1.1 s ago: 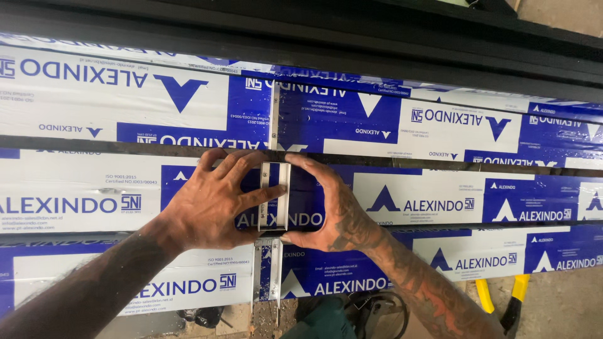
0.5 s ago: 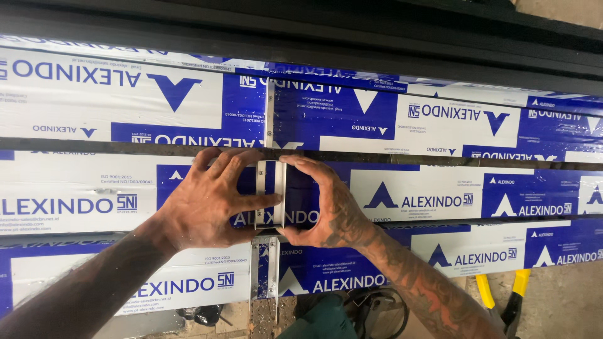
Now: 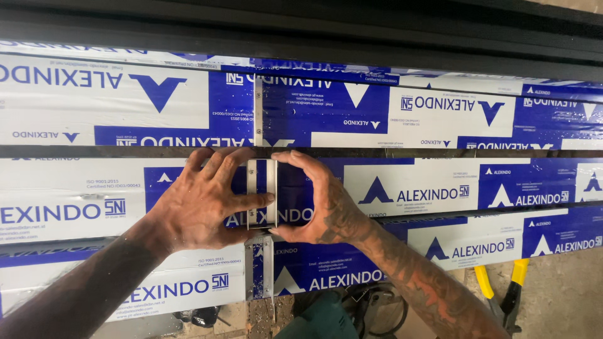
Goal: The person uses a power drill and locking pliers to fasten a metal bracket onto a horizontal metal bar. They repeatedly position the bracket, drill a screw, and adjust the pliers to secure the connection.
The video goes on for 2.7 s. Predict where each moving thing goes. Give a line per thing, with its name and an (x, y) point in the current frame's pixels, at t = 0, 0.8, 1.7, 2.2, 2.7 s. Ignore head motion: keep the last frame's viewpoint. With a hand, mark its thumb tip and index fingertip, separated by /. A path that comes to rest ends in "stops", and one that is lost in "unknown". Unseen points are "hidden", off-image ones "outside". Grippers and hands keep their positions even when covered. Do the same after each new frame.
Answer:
teal power drill: (322, 318) outside outside outside (230, 328)
left hand: (253, 235)/(265, 203) (256, 236)/(274, 197) (254, 247)/(271, 202) stops
right hand: (270, 229)/(287, 152) (324, 321)/(338, 287) outside/(508, 303) (305, 309)/(343, 198) (306, 297)/(344, 190)

